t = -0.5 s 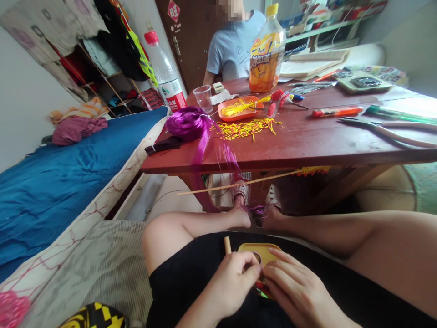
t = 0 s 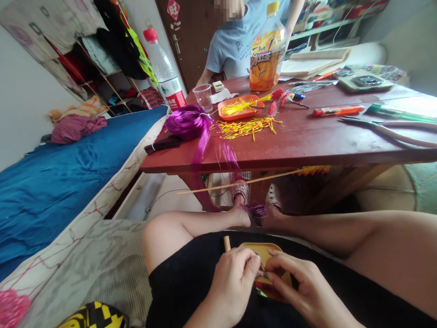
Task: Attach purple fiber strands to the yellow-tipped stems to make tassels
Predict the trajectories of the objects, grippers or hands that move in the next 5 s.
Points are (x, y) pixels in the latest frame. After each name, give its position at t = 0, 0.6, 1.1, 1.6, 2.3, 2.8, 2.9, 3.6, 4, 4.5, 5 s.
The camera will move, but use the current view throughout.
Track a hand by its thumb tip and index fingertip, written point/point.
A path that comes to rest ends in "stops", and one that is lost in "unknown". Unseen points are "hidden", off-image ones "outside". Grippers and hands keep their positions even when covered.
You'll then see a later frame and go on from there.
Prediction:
yellow-tipped stem with purple fiber: (263, 270) (262, 262) (264, 264) (264, 276) (265, 277) (267, 270) (266, 270) (263, 282) (263, 279) (262, 278) (266, 275)
left hand: (260, 256)/(261, 277) (255, 258)/(263, 277) (269, 275)/(272, 285) (264, 291)/(265, 317) (263, 272)/(263, 296) (266, 270)/(269, 282) (272, 278)/(274, 286) (270, 301)/(261, 318) (266, 286)/(260, 298) (260, 269)/(261, 294) (273, 284)/(270, 297)
right hand: (268, 270)/(271, 284) (261, 265)/(262, 278) (264, 268)/(264, 279) (261, 284)/(265, 297) (259, 276)/(265, 292) (264, 266)/(266, 285) (265, 269)/(267, 286) (265, 286)/(266, 300) (260, 278)/(265, 297) (259, 275)/(269, 297) (265, 274)/(267, 288)

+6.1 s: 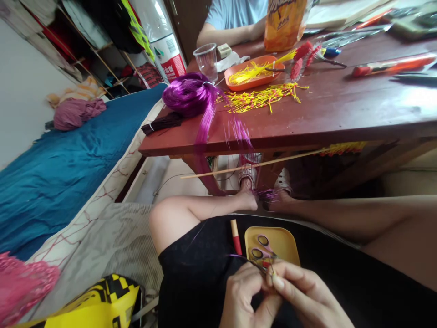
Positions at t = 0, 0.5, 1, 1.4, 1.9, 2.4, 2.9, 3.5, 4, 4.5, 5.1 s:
yellow-tipped stem with purple fiber: (270, 272) (268, 266) (269, 263) (274, 263) (273, 265) (273, 262) (266, 263) (269, 264) (272, 259) (274, 266) (269, 264)
left hand: (282, 290)/(271, 309) (263, 261)/(263, 282) (264, 257)/(264, 276) (287, 280)/(273, 297) (289, 284)/(284, 289) (268, 254)/(270, 264) (265, 246)/(268, 266) (259, 256)/(263, 275) (274, 256)/(269, 274) (270, 256)/(270, 277) (269, 254)/(265, 271)
right hand: (271, 275)/(270, 291) (266, 268)/(269, 287) (270, 263)/(275, 286) (275, 265)/(275, 282) (276, 271)/(276, 286) (279, 270)/(265, 273) (270, 266)/(271, 283) (270, 262)/(280, 284) (272, 260)/(279, 278) (275, 264)/(278, 279) (270, 266)/(268, 276)

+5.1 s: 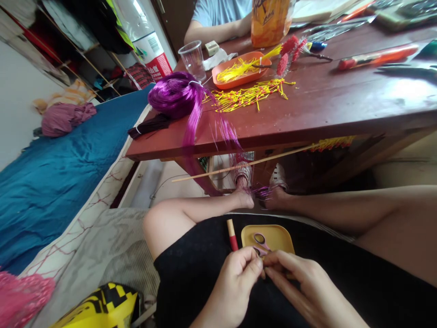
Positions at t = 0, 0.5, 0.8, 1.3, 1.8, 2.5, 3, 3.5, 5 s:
yellow-tipped stem with purple fiber: (264, 266) (268, 269) (265, 267) (266, 265) (272, 267) (276, 268) (278, 273) (279, 270) (250, 247)
left hand: (264, 255)/(261, 274) (267, 255)/(262, 279) (266, 255)/(259, 278) (266, 256)/(259, 278) (265, 255)/(260, 276) (267, 252)/(262, 271) (264, 251)/(267, 270) (261, 246)/(264, 258) (251, 244)/(249, 258)
right hand: (265, 268)/(264, 278) (270, 266)/(268, 280) (268, 268)/(267, 282) (266, 266)/(267, 281) (267, 267)/(267, 276) (267, 269)/(266, 274) (268, 272)/(271, 284) (267, 273)/(265, 273) (274, 255)/(274, 267)

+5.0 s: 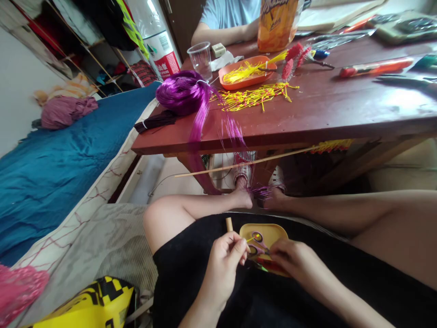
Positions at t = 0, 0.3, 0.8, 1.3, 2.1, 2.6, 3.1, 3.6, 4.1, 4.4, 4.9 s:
yellow-tipped stem with purple fiber: (250, 241) (249, 239) (247, 242) (275, 270) (281, 279) (265, 262) (263, 260) (282, 272) (315, 237) (310, 243) (309, 291)
red and tan cylindrical tool: (229, 226) (229, 226) (229, 226) (229, 226) (229, 226) (229, 226) (229, 226) (229, 226) (215, 224) (281, 282) (284, 304)
small green-handled metal tool: hidden hidden hidden (317, 278) (312, 278) (280, 271) (278, 271) (289, 276) (321, 271) (322, 279) (307, 308)
left hand: (251, 238)/(248, 251) (247, 238)/(245, 253) (244, 241)/(243, 257) (267, 266)/(265, 285) (274, 287)/(273, 299) (260, 265)/(261, 278) (260, 266)/(261, 278) (245, 248)/(248, 245) (216, 223)/(214, 211) (294, 325)/(294, 296) outside
right hand: (272, 251)/(271, 263) (248, 263)/(249, 255) (257, 262)/(256, 256) (296, 272)/(288, 267) (287, 270)/(288, 284) (293, 284)/(271, 269) (294, 283)/(271, 268) (295, 264)/(282, 274) (312, 242)/(305, 264) (310, 250)/(305, 277) (313, 300)/outside

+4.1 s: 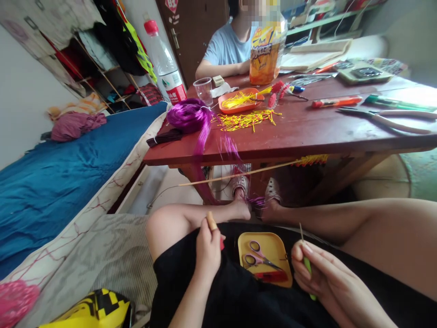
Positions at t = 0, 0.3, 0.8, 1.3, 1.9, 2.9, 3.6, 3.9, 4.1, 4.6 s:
yellow-tipped stem with purple fiber: (301, 237) (296, 240) (293, 278) (295, 309) outside (311, 279) (287, 289) (290, 305) (292, 316) outside
red and tan cylindrical tool: (215, 231) (274, 280) (279, 302) hidden hidden (285, 327) (269, 310) hidden hidden hidden
small green-handled metal tool: (307, 266) (306, 270) (295, 298) (283, 327) (286, 317) (316, 301) (292, 327) outside outside (282, 309)
left hand: (216, 229)/(214, 218) (283, 313)/(284, 288) outside/(299, 325) outside outside (287, 318)/outside (278, 300)/(283, 300) outside outside outside
right hand: (299, 241)/(294, 262) (295, 245)/(293, 271) (295, 282)/(306, 320) outside (277, 306)/outside (306, 286)/(307, 305) (290, 290)/(290, 297) (284, 323)/outside outside (275, 308)/(284, 313)

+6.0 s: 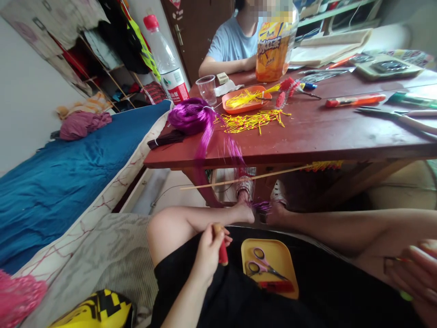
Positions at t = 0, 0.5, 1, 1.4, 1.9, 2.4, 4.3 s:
yellow-tipped stem with purple fiber: hidden hidden hidden (289, 248) (272, 243) (272, 244) (250, 256)
red and tan cylindrical tool: (221, 245) (232, 250) (233, 254) (231, 242) stops
small green-handled metal tool: hidden hidden (361, 269) (303, 248) (290, 251) (291, 267) (271, 287)
pink-handled scissors: (264, 266) (264, 266) (264, 266) hidden hidden hidden (282, 295)
left hand: (223, 229)/(221, 230) (228, 236)/(229, 239) (242, 237)/(237, 237) (287, 257)/(288, 262) (272, 241)/(270, 255) (258, 237)/(256, 250) (247, 250)/(246, 263)

